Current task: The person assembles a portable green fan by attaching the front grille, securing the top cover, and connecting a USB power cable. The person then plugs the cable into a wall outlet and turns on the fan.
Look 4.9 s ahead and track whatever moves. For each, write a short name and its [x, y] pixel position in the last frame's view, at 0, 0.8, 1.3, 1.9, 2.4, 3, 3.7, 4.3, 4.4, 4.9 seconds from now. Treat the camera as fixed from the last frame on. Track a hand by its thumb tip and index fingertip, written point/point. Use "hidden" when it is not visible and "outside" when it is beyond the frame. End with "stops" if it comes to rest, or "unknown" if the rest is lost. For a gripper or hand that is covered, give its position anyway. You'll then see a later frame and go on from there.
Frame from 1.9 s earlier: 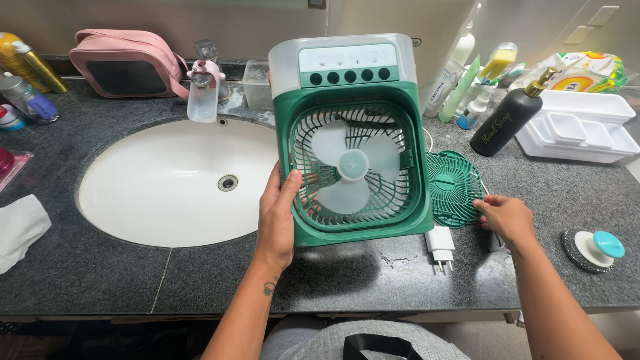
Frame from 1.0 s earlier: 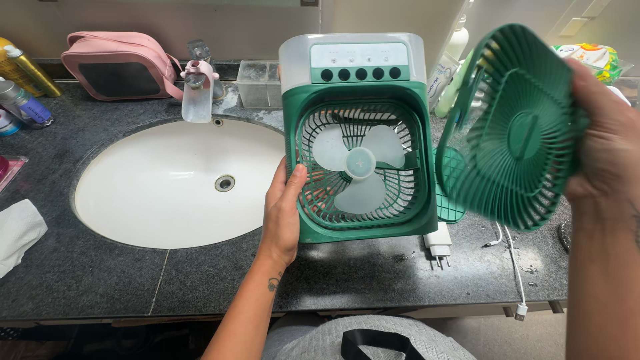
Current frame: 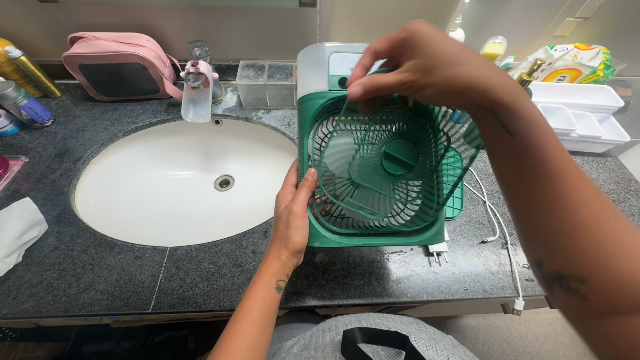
green portable fan body: [370, 148] [354, 156] [355, 165] [347, 187] [349, 187] [339, 192] [335, 199] stops
green square fan grille: [398, 156] [356, 171] [359, 179] [351, 199] [351, 200] [362, 198] [354, 212] [341, 196] [342, 198] [342, 204]
left hand: [311, 170]/[317, 152] [293, 182]/[306, 166] [298, 186]/[301, 174] [297, 205]/[302, 194] [300, 205]/[304, 195] [298, 207]/[308, 202] [305, 208]/[281, 198] [304, 199]/[292, 191] [305, 205]/[293, 198] [298, 210]/[297, 212]
right hand: [353, 94]/[355, 91] [371, 173]/[387, 116] [390, 185]/[405, 151] [384, 200]/[400, 166] [351, 200]/[354, 197] [369, 186]/[376, 189] [358, 204]/[378, 190] [378, 202]/[383, 178] [383, 204]/[386, 181] [386, 197]/[382, 186]

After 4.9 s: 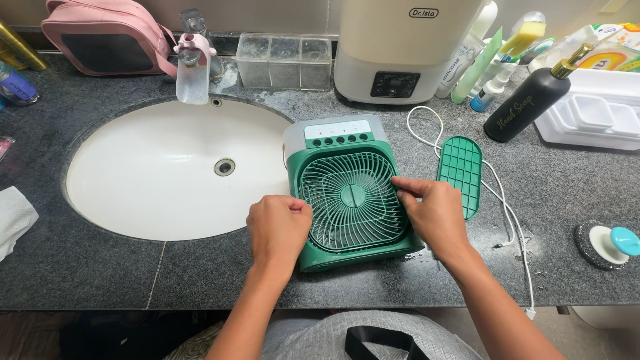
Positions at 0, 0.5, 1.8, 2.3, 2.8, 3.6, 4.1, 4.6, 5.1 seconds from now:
left hand: [304, 205]/[303, 206] [307, 206]/[305, 210] [314, 171]/[295, 183] [306, 171]/[293, 183] [304, 171]/[291, 182] [303, 173]/[292, 183] [303, 174]/[292, 185] [306, 173]/[296, 185] [297, 169]/[296, 180]
right hand: [401, 192]/[396, 178] [401, 195]/[400, 158] [381, 167]/[377, 158] [397, 181]/[385, 183] [396, 189]/[387, 196] [392, 195]/[386, 183] [401, 220]/[399, 196] [398, 224]/[406, 203] [400, 203]/[404, 188]

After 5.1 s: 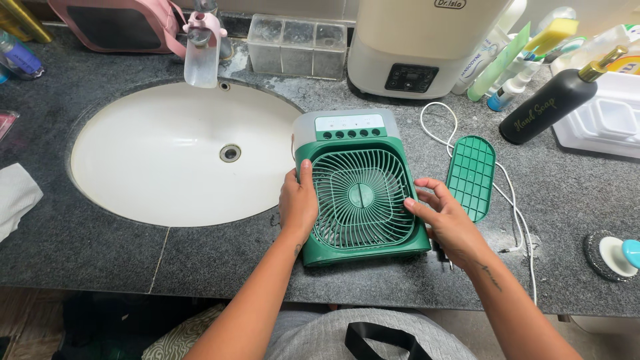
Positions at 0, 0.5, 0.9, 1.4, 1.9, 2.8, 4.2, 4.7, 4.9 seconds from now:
green portable fan body: [357, 186] [373, 151] [397, 111] [391, 122] [385, 135] [380, 161] [366, 187] stops
green square fan grille: [360, 196] [376, 172] [399, 139] [388, 147] [384, 160] [379, 184] [366, 195] stops
left hand: [305, 162]/[302, 172] [318, 124]/[310, 125] [344, 80]/[332, 99] [345, 90]/[340, 89] [349, 95]/[346, 109] [347, 122]/[344, 137] [333, 149]/[318, 174] [304, 165]/[282, 175] [296, 190]/[281, 198]
right hand: [409, 201]/[414, 185] [436, 158]/[417, 157] [466, 103]/[444, 114] [432, 143]/[426, 130] [417, 195]/[431, 111] [408, 188]/[427, 142] [403, 172]/[403, 181] [473, 179]/[471, 173] [476, 220]/[485, 207]

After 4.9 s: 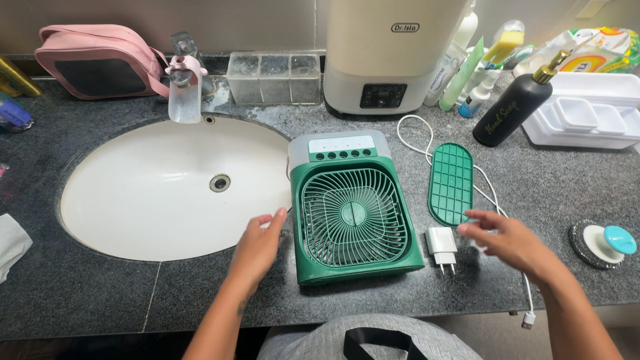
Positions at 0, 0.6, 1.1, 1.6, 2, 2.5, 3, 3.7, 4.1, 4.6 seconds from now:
green portable fan body: [351, 205] [354, 205] [358, 204] [374, 170] [370, 177] [370, 174] [350, 188] [352, 210] stops
green square fan grille: [353, 215] [356, 215] [359, 217] [366, 202] [364, 207] [366, 217] [365, 206] [358, 230] [357, 222] [354, 218]
white USB power adapter: [441, 245] [464, 233] [464, 241] stops
left hand: [283, 211]/[271, 219] [322, 236]/[315, 243] [323, 240]/[323, 241] [321, 214]/[305, 174] [329, 168]/[327, 164] [332, 173]/[329, 163] [314, 161]/[316, 182] [308, 187]/[320, 199] [306, 189]/[314, 205] [307, 192]/[320, 206]
right hand: [460, 226]/[468, 213] [455, 248]/[464, 210] [405, 192]/[391, 205] [427, 176]/[416, 162] [417, 173]/[404, 161] [407, 167]/[403, 155] [392, 223]/[415, 186] [357, 217]/[372, 225] [359, 213]/[370, 219] [351, 210]/[361, 216]

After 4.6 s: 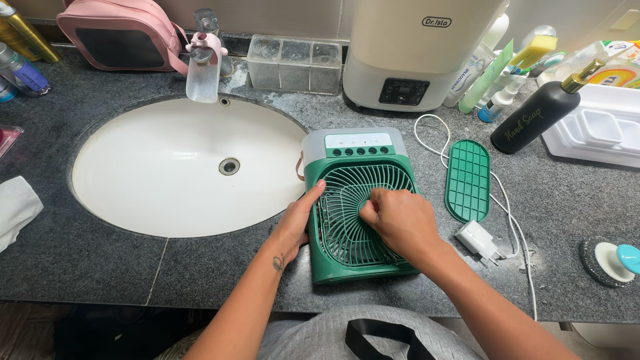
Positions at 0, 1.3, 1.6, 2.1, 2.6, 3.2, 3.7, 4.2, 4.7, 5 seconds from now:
green portable fan body: [361, 204] [371, 208] [368, 206] [373, 205] [373, 208] [371, 207] [372, 207] [399, 168] [401, 172] [398, 177]
green square fan grille: [366, 213] [372, 220] [370, 218] [371, 218] [370, 217] [371, 214] [375, 217] [386, 190] [385, 199] [380, 204]
left hand: [321, 183]/[331, 198] [330, 189]/[333, 200] [327, 187]/[330, 200] [329, 187]/[334, 200] [328, 188]/[330, 205] [327, 184]/[333, 199] [331, 183]/[336, 194] [343, 144]/[338, 142] [346, 164]/[331, 144] [348, 174]/[330, 148]
right hand: [364, 204]/[374, 211] [400, 178]/[393, 168] [403, 185]/[397, 173] [413, 226]/[399, 216] [410, 218]/[397, 215] [411, 205]/[425, 216] [425, 187]/[409, 200] [442, 168]/[427, 160] [442, 180]/[430, 159] [441, 187]/[431, 162]

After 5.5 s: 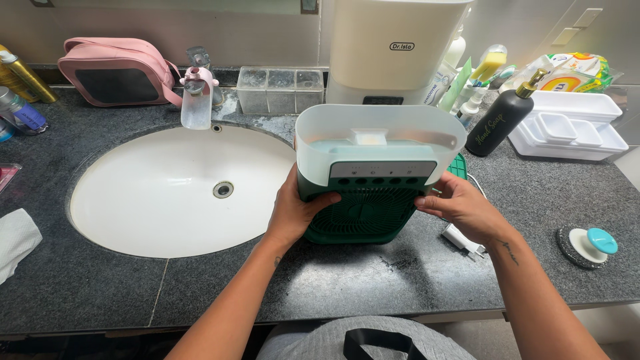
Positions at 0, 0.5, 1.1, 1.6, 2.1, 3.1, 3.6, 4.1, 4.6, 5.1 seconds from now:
green oval top cover: [455, 173] [455, 173] [455, 173] [451, 187] [472, 154] [366, 239] [433, 87] [365, 129] [363, 131] [360, 132]
left hand: [341, 199]/[323, 160] [341, 201]/[325, 161] [353, 205]/[328, 140] [352, 195]/[298, 110] [342, 181]/[315, 118] [349, 217]/[362, 207] [339, 160]/[284, 44] [355, 169]/[307, 93] [353, 163]/[311, 96] [350, 151]/[311, 99]
right hand: [420, 202]/[413, 177] [503, 165]/[503, 143] [456, 247]/[464, 221] [436, 195]/[476, 179] [453, 169]/[469, 151] [489, 249]/[408, 197] [456, 154]/[451, 54] [399, 165]/[378, 98] [397, 170]/[374, 100] [397, 176]/[366, 105]

